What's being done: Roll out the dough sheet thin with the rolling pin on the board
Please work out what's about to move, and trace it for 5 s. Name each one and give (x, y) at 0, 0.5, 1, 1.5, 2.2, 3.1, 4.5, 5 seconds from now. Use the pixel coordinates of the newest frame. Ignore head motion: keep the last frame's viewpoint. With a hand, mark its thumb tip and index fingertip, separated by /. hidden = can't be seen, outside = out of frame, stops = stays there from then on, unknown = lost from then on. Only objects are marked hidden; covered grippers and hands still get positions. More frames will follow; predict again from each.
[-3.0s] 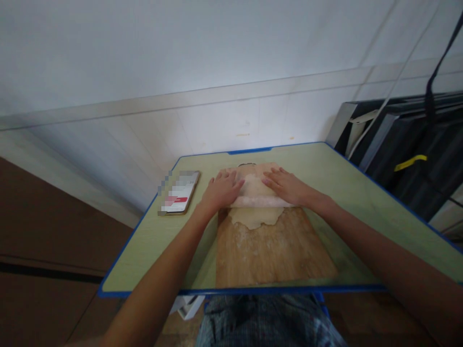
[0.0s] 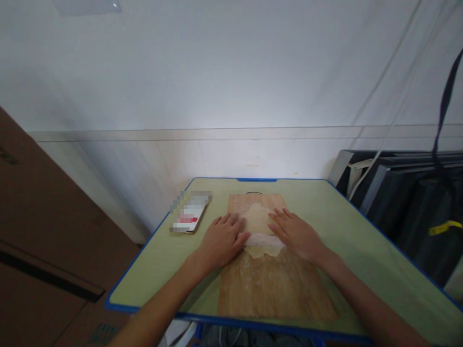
wooden rolling pin: (263, 240) (262, 230) (264, 252) (258, 228) (259, 235) (261, 234) (263, 251) (259, 231)
left hand: (247, 234)/(245, 223) (246, 214)/(247, 207) (248, 244)/(253, 227) (245, 206)/(245, 205) (250, 218)/(246, 216) (251, 214)/(245, 203) (250, 245)/(250, 229) (246, 211)/(245, 208)
right hand: (271, 227)/(266, 221) (273, 217)/(267, 208) (276, 249)/(266, 231) (265, 210)/(264, 203) (265, 219)/(262, 208) (266, 219)/(264, 208) (270, 247)/(263, 233) (263, 215)/(262, 207)

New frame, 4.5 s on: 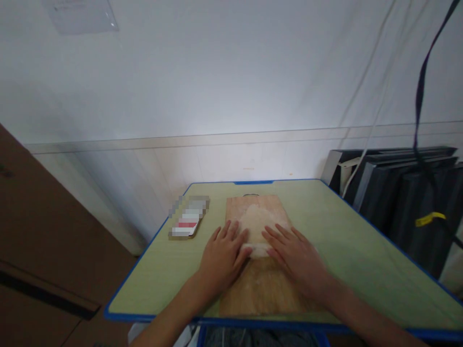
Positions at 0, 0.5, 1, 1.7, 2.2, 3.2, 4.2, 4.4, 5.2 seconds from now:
wooden rolling pin: (262, 251) (257, 232) (262, 253) (265, 259) (258, 234) (260, 242) (259, 249) (257, 245) (256, 258)
left hand: (248, 246)/(248, 230) (244, 213)/(242, 210) (249, 252)/(244, 232) (253, 262)/(246, 238) (244, 216)/(244, 217) (245, 231)/(246, 225) (243, 236)/(241, 230) (243, 228)/(240, 225) (239, 231)/(240, 226)
right hand: (268, 247)/(261, 233) (260, 216)/(259, 208) (270, 250)/(265, 232) (273, 255)/(267, 236) (262, 215)/(261, 214) (265, 228)/(263, 219) (266, 251)/(260, 234) (265, 249)/(261, 231) (256, 281)/(258, 250)

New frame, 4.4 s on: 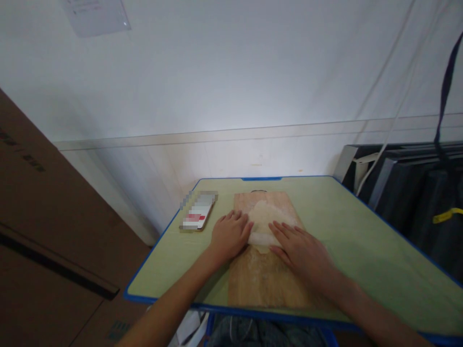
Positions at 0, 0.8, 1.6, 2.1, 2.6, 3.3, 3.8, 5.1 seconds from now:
wooden rolling pin: (266, 240) (265, 252) (265, 244) (265, 249) (269, 245) (273, 244) (271, 251) (271, 230)
left hand: (252, 223)/(248, 220) (248, 226)/(249, 221) (256, 217)/(255, 213) (253, 219)/(254, 215) (261, 217)/(259, 210) (268, 215)/(263, 212) (259, 221)/(258, 217) (264, 229)/(258, 216)
right hand: (274, 244)/(270, 227) (266, 275)/(267, 245) (274, 274)/(265, 240) (277, 277)/(262, 242) (278, 269)/(269, 239) (282, 267)/(273, 241) (280, 271)/(267, 244) (273, 220)/(270, 213)

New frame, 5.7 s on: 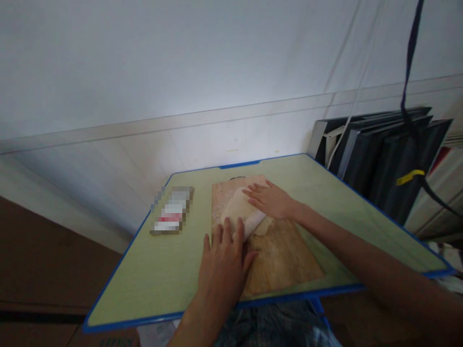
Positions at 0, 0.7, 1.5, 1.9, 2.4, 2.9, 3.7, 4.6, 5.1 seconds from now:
wooden rolling pin: (252, 223) (255, 230) (255, 233) (248, 227) (253, 233) (247, 227) (247, 231) (255, 243) (252, 241)
left hand: (249, 250)/(239, 221) (248, 263)/(241, 232) (248, 264)/(241, 232) (242, 255)/(234, 229) (243, 259)/(238, 232) (239, 251)/(233, 228) (238, 251)/(233, 229) (254, 277)/(250, 241) (252, 275)/(253, 238)
right hand: (249, 202)/(243, 192) (260, 208)/(251, 198) (263, 211)/(251, 198) (240, 201)/(234, 189) (251, 215)/(243, 202) (234, 199)/(232, 188) (237, 200)/(234, 190) (244, 210)/(238, 199) (237, 211)/(233, 199)

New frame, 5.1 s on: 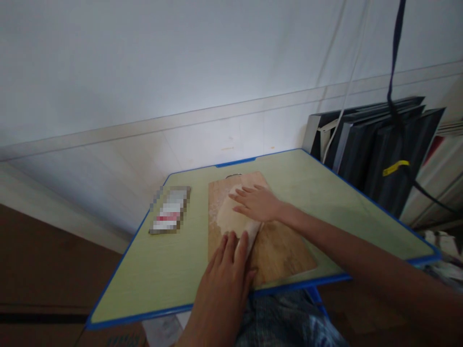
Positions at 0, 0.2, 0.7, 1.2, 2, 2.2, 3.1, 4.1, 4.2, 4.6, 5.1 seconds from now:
wooden rolling pin: (248, 237) (255, 238) (246, 234) (255, 234) (244, 229) (236, 216) (235, 216) (251, 225) (252, 219) (254, 228) (251, 214)
left hand: (249, 269)/(249, 234) (255, 277)/(260, 235) (243, 264)/(244, 233) (244, 265)/(254, 235) (230, 240)/(222, 220) (219, 213)/(216, 204) (217, 206)/(218, 203) (239, 231)/(239, 211) (240, 218)/(237, 200) (242, 230)/(234, 208) (239, 202)/(240, 194)
right hand: (233, 208)/(229, 197) (243, 209)/(237, 199) (227, 206)/(224, 195) (245, 209)/(239, 199) (239, 212)/(234, 200) (231, 198)/(230, 187) (231, 194)/(231, 185) (265, 224)/(257, 216) (265, 219)/(258, 208) (264, 238)/(261, 215) (261, 213)/(259, 198)

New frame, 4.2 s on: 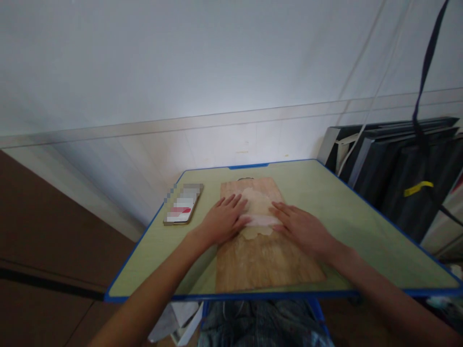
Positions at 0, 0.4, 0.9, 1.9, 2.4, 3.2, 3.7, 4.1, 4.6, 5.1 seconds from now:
wooden rolling pin: (262, 222) (263, 231) (260, 217) (262, 227) (259, 218) (260, 225) (261, 232) (259, 236) (249, 224) (260, 226)
left hand: (250, 220)/(248, 202) (251, 230)/(245, 209) (250, 204)/(251, 196) (251, 218)/(246, 201) (249, 200)/(246, 194) (248, 211)/(244, 203) (251, 231)/(246, 213) (252, 258)/(246, 226) (249, 256)/(244, 225) (267, 271)/(265, 237)
right hand: (274, 223)/(268, 212) (273, 242)/(271, 219) (271, 217)/(269, 202) (272, 232)/(267, 213) (268, 215)/(265, 201) (269, 223)/(266, 208) (273, 233)/(266, 218) (267, 237)/(262, 215) (236, 200)/(231, 192) (250, 203)/(243, 199)

